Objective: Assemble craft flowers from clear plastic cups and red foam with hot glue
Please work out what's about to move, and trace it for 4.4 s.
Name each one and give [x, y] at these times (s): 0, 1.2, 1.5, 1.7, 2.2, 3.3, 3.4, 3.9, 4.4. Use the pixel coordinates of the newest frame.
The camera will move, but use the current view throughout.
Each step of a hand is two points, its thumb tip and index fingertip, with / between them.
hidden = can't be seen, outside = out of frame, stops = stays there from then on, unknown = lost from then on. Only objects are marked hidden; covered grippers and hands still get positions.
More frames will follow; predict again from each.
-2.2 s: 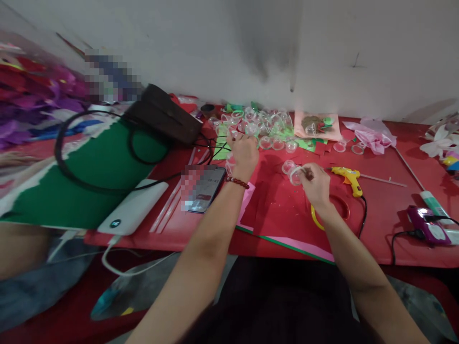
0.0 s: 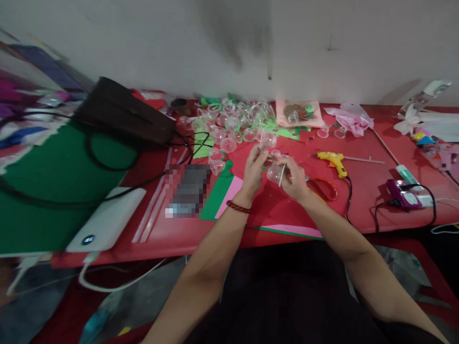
clear plastic cup: [268, 140] [255, 145] [261, 148] [266, 156] [280, 158] [254, 149] [259, 152] [276, 160] [247, 144]
left hand: [270, 150]/[269, 149] [261, 145]/[259, 147] [265, 152]/[262, 150] [268, 161]/[269, 160] [286, 167]/[283, 154] [263, 154]/[256, 144] [269, 160]/[261, 145] [283, 174]/[282, 156] [256, 147]/[249, 139]

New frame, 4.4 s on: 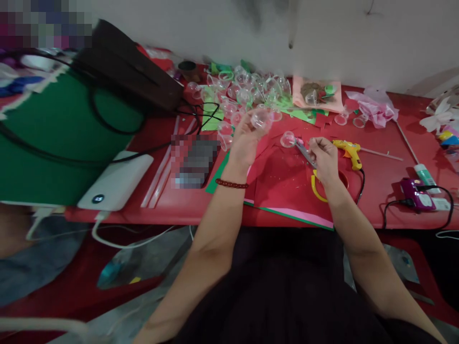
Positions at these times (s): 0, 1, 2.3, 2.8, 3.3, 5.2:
clear plastic cup: [260, 119] [251, 122] hidden hidden hidden [250, 165]
scissors with yellow and red handles: [318, 174] [324, 172] [335, 185] stops
small jagged red foam scrap: hidden hidden [265, 147] [259, 142] [259, 136] [265, 156]
left hand: [270, 124]/[263, 114] [250, 116]/[250, 117] [253, 151]/[251, 141] [259, 154]/[251, 139] [252, 139]/[255, 134] [256, 153]/[261, 150]
right hand: [308, 134]/[308, 147] [326, 184]/[327, 166] [295, 165]/[293, 155] [264, 150]/[265, 142] [266, 140]/[263, 136] [298, 138]/[295, 128]

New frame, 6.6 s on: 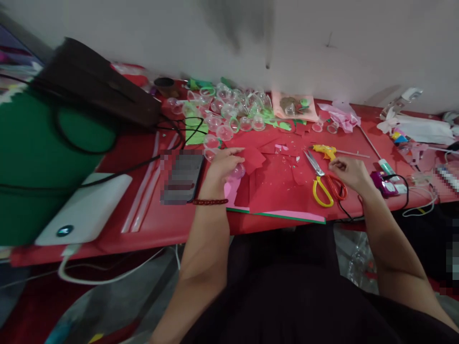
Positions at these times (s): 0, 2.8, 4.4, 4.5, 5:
scissors with yellow and red handles: [323, 179] [343, 173] stops
yellow hot glue gun: [327, 152] [342, 143] stops
large red foam sheet: [285, 192] [285, 192] [296, 186] [297, 186] [294, 189]
smaller red foam sheet: [277, 173] [277, 173] [277, 173] [277, 173] [287, 175]
right hand: [327, 167]/[327, 167] [343, 182]/[344, 172] [322, 168]/[327, 166] [321, 167]/[327, 166] [318, 173]/[321, 170]

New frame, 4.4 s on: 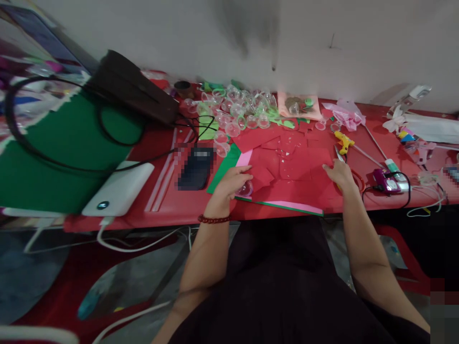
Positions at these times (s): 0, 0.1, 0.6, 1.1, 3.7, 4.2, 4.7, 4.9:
large red foam sheet: [298, 182] [298, 182] [295, 184] [294, 188] hidden hidden [358, 198] [323, 188]
smaller red foam sheet: [287, 164] [287, 164] [285, 167] [289, 168] [371, 293] [405, 217] [309, 175] [294, 172]
small jagged red foam scrap: [261, 177] [263, 178] [262, 177] hidden [234, 168] stops
right hand: [323, 165]/[328, 164] [322, 165]/[329, 164] [319, 169]/[322, 167] [327, 180]/[328, 173] unknown

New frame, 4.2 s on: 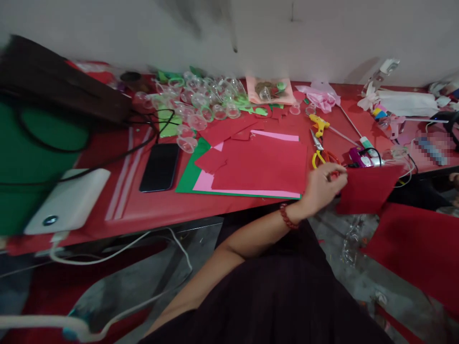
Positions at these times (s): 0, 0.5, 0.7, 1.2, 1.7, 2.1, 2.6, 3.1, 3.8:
large red foam sheet: hidden [333, 178] [300, 173] [274, 169] [257, 172] stops
smaller red foam sheet: [367, 188] [275, 156] [266, 158] [248, 156] [249, 159] stops
long red foam offcut: [228, 129] [228, 129] [228, 129] [228, 129] [228, 129] [228, 129] [226, 126] [227, 124] [241, 125]
left hand: [343, 176]/[345, 175] [288, 170]/[293, 171] [283, 179]/[288, 177] [238, 165]/[240, 155] [232, 151]/[230, 150] [235, 154]/[233, 157] [235, 154]/[232, 157] [230, 153]/[228, 154] [218, 127]/[222, 131]

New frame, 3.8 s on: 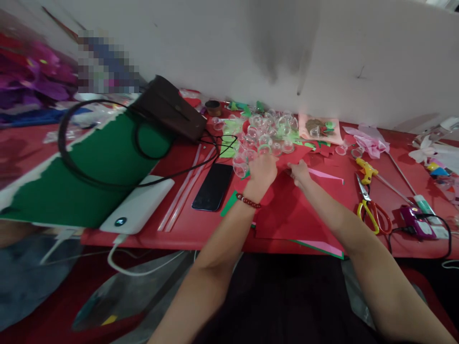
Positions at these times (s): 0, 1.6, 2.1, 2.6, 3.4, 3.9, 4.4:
long red foam offcut: [288, 158] hidden [290, 156] [288, 154] [298, 153] stops
left hand: [272, 160]/[272, 162] [267, 164]/[267, 170] [268, 168]/[269, 173] [271, 170]/[271, 175] [270, 168]/[270, 172] [266, 164]/[268, 161] [274, 163]/[272, 166]

